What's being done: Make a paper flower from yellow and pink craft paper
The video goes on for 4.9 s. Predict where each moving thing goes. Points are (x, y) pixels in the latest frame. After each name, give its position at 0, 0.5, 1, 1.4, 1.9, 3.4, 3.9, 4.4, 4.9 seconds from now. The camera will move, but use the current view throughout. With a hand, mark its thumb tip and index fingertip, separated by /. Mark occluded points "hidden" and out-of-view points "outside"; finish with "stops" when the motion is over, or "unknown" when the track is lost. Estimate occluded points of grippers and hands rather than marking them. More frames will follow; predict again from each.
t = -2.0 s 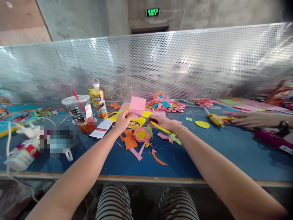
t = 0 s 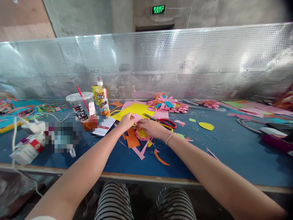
left hand: (132, 120)/(134, 119) (136, 117)/(138, 120) (138, 118)/(139, 122) (140, 119)/(139, 125) (138, 116)/(136, 123) (138, 118)/(137, 125) (139, 118)/(140, 124) (138, 118)/(139, 125) (139, 119)/(138, 126)
right hand: (143, 128)/(135, 128) (142, 127)/(138, 128) (143, 125)/(138, 127) (143, 126)/(138, 127) (145, 122)/(139, 122) (144, 123)/(140, 124) (144, 123)/(138, 122) stops

